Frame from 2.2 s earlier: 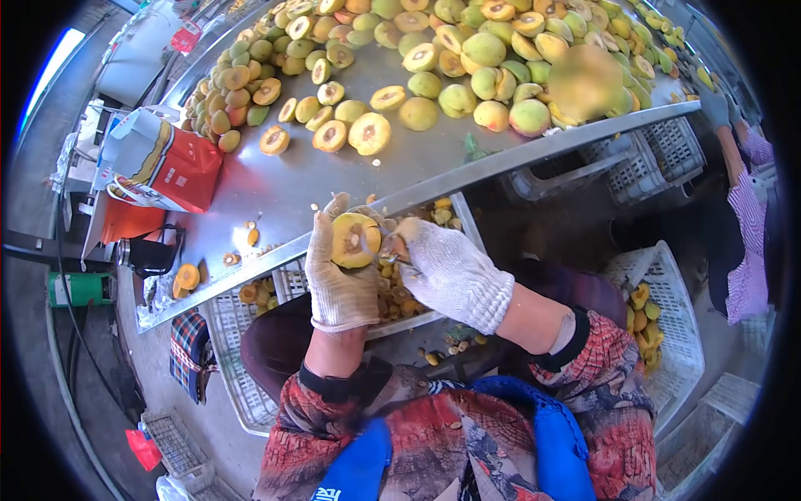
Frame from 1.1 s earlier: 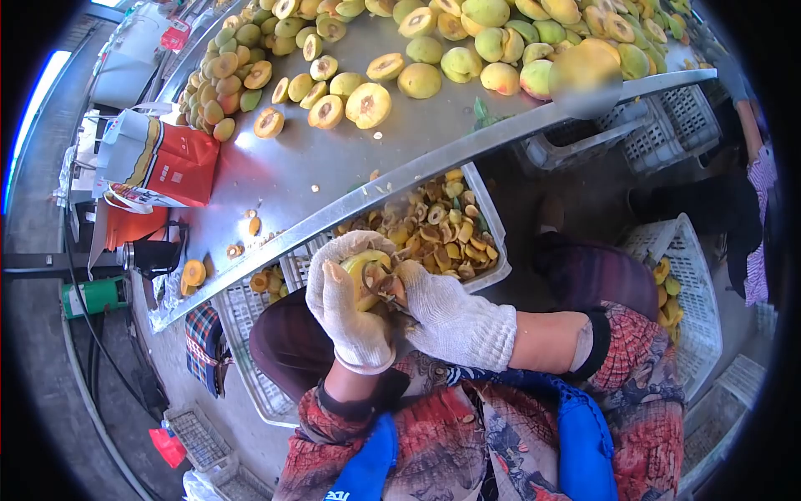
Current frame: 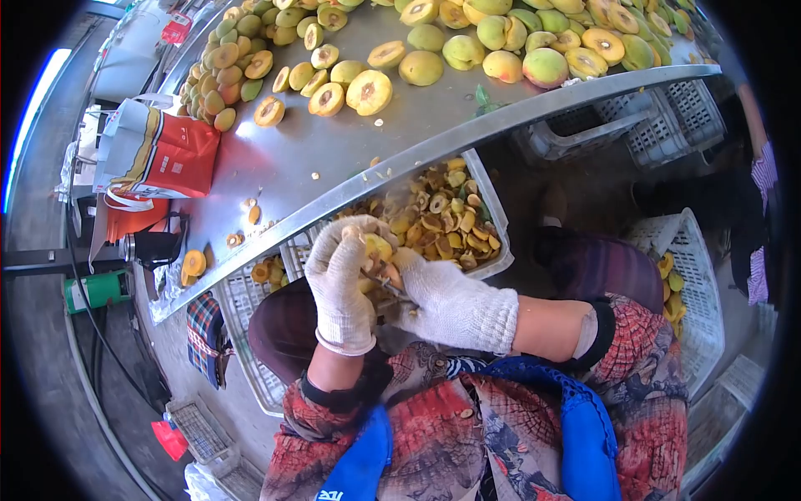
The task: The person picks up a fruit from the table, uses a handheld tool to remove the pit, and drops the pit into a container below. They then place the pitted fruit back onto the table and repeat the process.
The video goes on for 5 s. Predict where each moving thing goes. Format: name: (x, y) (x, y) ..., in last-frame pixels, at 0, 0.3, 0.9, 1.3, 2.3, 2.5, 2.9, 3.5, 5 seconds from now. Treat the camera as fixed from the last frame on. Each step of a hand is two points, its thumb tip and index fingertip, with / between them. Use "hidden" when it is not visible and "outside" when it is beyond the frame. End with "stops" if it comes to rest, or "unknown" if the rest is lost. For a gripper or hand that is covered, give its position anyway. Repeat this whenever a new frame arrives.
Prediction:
metal pitting tool with wooden handle: (387, 278) (392, 281) (398, 289) (399, 297) (393, 281) (394, 280) (400, 289) (394, 264) (413, 191)
green-yellow peach half: (373, 254) (367, 255) (378, 258) (380, 264) (388, 247) (391, 246) (390, 242) (379, 240) hidden
large yellow peach half: (368, 93) (368, 93) (368, 93) (368, 93) (368, 93) (368, 93) (368, 93) (368, 93) (396, 96)
left hand: (353, 230)/(372, 223) (365, 238)/(376, 221) (396, 242)/(403, 234) (409, 263)/(411, 253) (376, 236)/(400, 226) (389, 232)/(405, 226) (400, 234)/(416, 224) (322, 208)/(388, 208) (395, 104)/(388, 75)
right hand: (389, 309)/(390, 272) (388, 310)/(388, 271) (396, 318)/(400, 286) (388, 330)/(391, 287) (385, 307)/(388, 291) (385, 302)/(392, 278) (391, 341)/(384, 331) (409, 281)/(404, 254) (426, 216)/(427, 188)

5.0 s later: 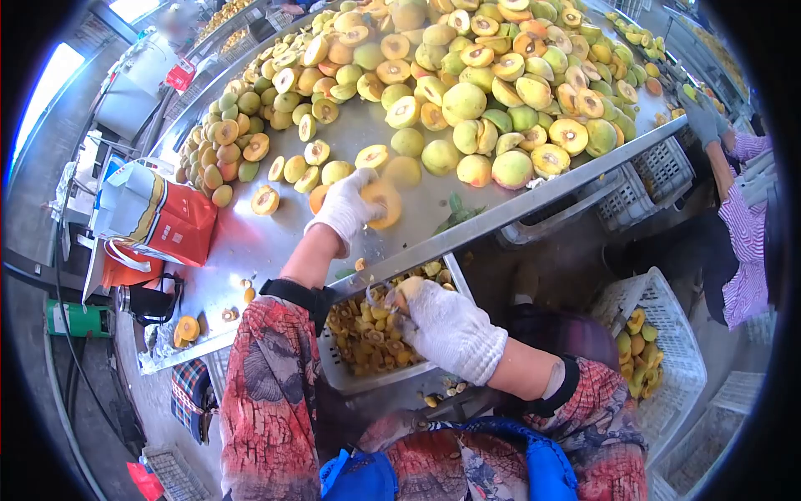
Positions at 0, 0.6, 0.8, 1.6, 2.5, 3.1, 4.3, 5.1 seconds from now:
metal pitting tool with wooden handle: (392, 301) (382, 308) (379, 311) (377, 341) (371, 348) (364, 337) (374, 371) (375, 377)
large yellow peach half: (379, 204) (357, 305) (349, 312) (367, 342) (365, 350) (350, 345) (364, 361) (368, 357)
left hand: (379, 211)/(373, 182) (313, 270)/(358, 262) (289, 284)/(343, 267) (310, 314)/(359, 301) (328, 314)/(361, 311) (294, 307)/(341, 301) (338, 347)/(368, 332) (384, 339)/(391, 344)
right hand: (402, 321)/(403, 298) (387, 336)/(389, 304) (385, 338)/(379, 310) (384, 363)/(376, 334) (378, 370)/(371, 344) (373, 364)/(367, 333) (372, 397)/(369, 366) (376, 419)/(372, 409)

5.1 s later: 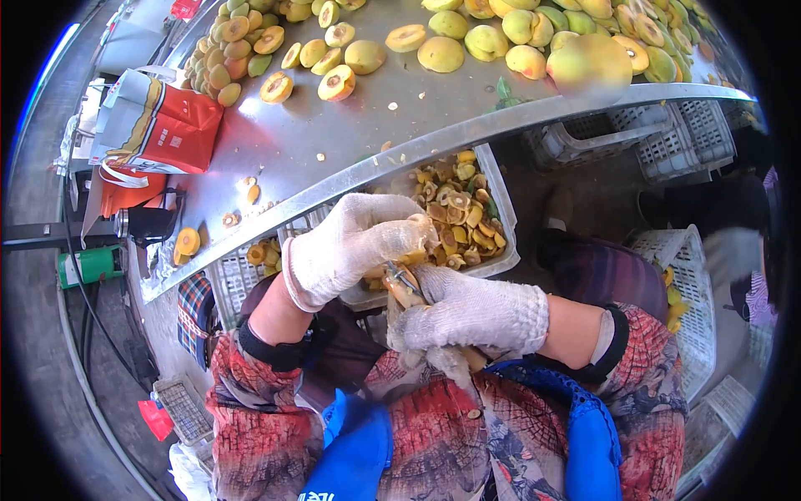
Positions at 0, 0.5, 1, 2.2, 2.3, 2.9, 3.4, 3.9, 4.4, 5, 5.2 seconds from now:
metal pitting tool with wooden handle: (402, 284) (398, 267) (385, 229) (417, 155) (411, 176) (400, 210) (398, 244) (395, 250) (392, 272) (396, 265) (397, 267)
large yellow peach half: (398, 249) (386, 236) (322, 229) hidden hidden hidden hidden hidden hidden hidden hidden
orange-yellow peach half: (337, 84) (337, 84) (337, 84) (370, 116) (373, 143) (373, 197) (385, 231) (376, 220) (394, 234) (400, 227) (400, 225)
left hand: (424, 223)/(426, 241) (333, 182)/(401, 198) (272, 176)/(327, 189) (364, 124)/(366, 93) (356, 139)/(362, 107) (311, 153)/(372, 156) (340, 181)/(388, 191) (348, 190)/(392, 190) (403, 212)/(405, 219) (403, 202)/(408, 213) (398, 199)/(406, 205)
right hand: (400, 345)/(394, 329) (398, 304)/(404, 281) (412, 230)/(402, 203) (409, 196)/(417, 161) (398, 214)/(408, 177) (407, 248)/(407, 203) (414, 278)/(399, 235) (395, 284)/(402, 243) (388, 297)/(394, 264) (385, 299)/(391, 265) (383, 302)/(382, 278)

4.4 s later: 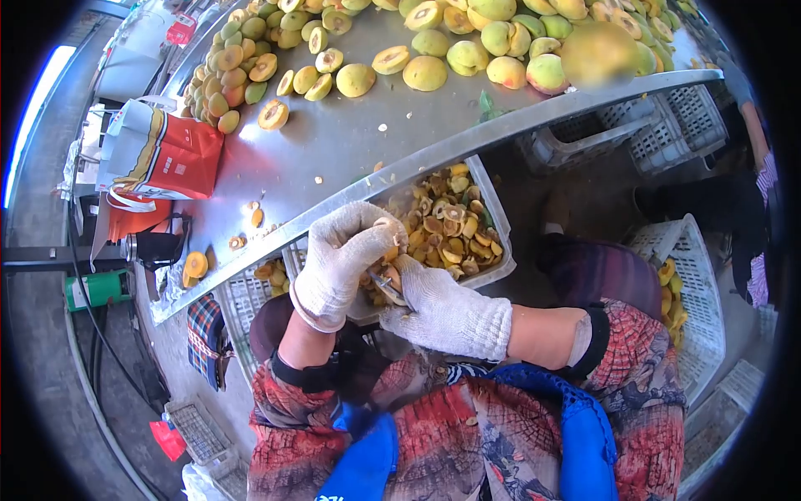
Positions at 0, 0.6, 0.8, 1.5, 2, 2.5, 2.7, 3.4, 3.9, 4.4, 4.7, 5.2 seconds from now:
metal pitting tool with wooden handle: (388, 284) (391, 278) (392, 279) (389, 277) hidden hidden hidden (387, 153) (389, 181) (405, 204) (391, 231) (391, 255)
orange-yellow peach half: (384, 248) (389, 241) (388, 240) (373, 245) (358, 243) hidden hidden hidden hidden hidden hidden hidden
orange peach half: (273, 115) (273, 115) (273, 115) (273, 115) (273, 115) (273, 115) (273, 115) (294, 123) (371, 206) (351, 213) (358, 224) (372, 246)
left hand: (390, 228)/(395, 234) (390, 219)/(397, 229) (385, 216)/(395, 222) (349, 212)/(381, 217) (346, 197)/(370, 215) (244, 262)/(233, 269) (223, 187)/(216, 184) (304, 122)/(305, 105) (337, 174)/(384, 159) (314, 188)/(342, 176) (317, 205)/(351, 186) (331, 225)/(363, 207)
right hand: (385, 308)/(390, 277) (382, 309)/(387, 278) (379, 311)/(379, 290) (392, 304)/(392, 279) (405, 251)/(401, 239) (406, 245)/(410, 235) (406, 256)/(409, 248) (385, 186)/(390, 161) (397, 204)/(388, 167) (402, 237)/(409, 207) (403, 262)/(400, 226) (397, 285)/(392, 249)

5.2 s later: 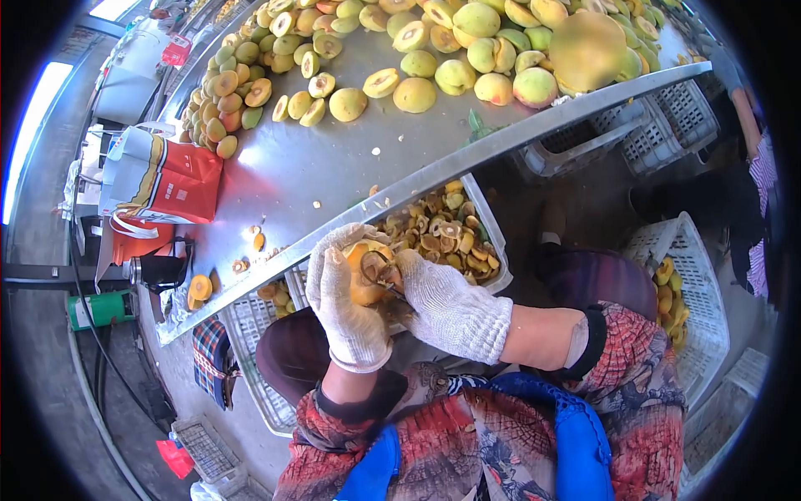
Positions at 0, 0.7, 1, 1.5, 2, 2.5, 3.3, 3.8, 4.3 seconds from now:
metal pitting tool with wooden handle: (388, 277) (398, 303) (394, 300) (394, 303) (398, 313) (399, 317) (403, 305) stops
orange peach half: (368, 272) (381, 278) (377, 281) (383, 275) (375, 283) (387, 280) (385, 270) (384, 267) (380, 264)
left hand: (329, 253)/(359, 233) (376, 263)/(386, 253) (368, 260)/(379, 254) (362, 255)/(381, 248) (394, 275)/(396, 261) (415, 285)/(416, 274) (412, 264)/(414, 257) (410, 260)/(413, 251) (404, 256)/(407, 243)
right hand: (395, 305)/(389, 271) (396, 334)/(397, 301) (388, 334)/(390, 303) (386, 331)/(388, 301) (397, 342)/(397, 307) (390, 359)/(395, 346) (393, 340)/(394, 335) (393, 336)/(393, 334) (392, 330)/(389, 320)

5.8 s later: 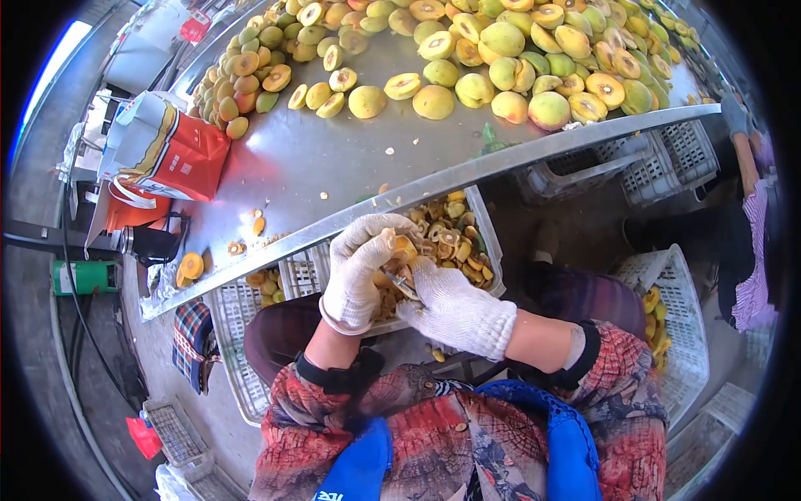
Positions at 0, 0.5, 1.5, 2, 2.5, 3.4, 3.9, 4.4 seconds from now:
metal pitting tool with wooden handle: (403, 281) hidden hidden hidden (357, 196) (350, 242) (352, 266) (363, 285)
small yellow peach half: (298, 96) (298, 96) (298, 96) (300, 92) (281, 127) (320, 238) (328, 253) (346, 255)
left hand: (387, 237)/(405, 230) (363, 212)/(385, 212) (246, 179)/(233, 160) (305, 101)/(295, 87) (290, 132)/(296, 108) (271, 212)/(322, 203) (283, 221)/(337, 227) (341, 215)/(369, 246)
right hand: (405, 303)/(407, 279) (421, 269)/(417, 256) (422, 267)/(425, 265) (428, 254)/(429, 248) (350, 224)/(361, 203) (367, 273)/(363, 241) (368, 299)/(360, 267) (364, 302)/(358, 276)

